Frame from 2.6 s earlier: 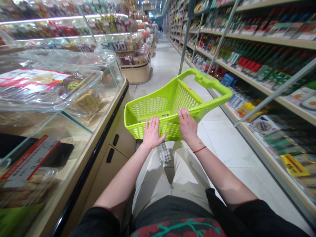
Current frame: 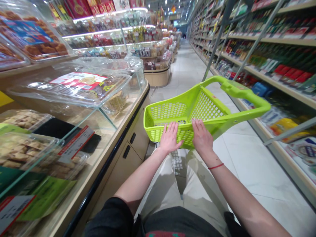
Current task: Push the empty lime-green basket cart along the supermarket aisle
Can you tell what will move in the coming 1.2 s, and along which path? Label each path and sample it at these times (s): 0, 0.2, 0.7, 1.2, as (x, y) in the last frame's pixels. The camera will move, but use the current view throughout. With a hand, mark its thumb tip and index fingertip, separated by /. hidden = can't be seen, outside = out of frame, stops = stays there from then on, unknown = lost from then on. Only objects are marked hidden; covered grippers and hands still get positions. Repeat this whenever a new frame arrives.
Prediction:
left hand: (182, 140)/(178, 123) (181, 140)/(177, 124) (178, 139)/(176, 124) (146, 137)/(147, 127)
right hand: (197, 133)/(192, 120) (188, 135)/(181, 125) (185, 135)/(179, 124) (176, 145)/(178, 150)

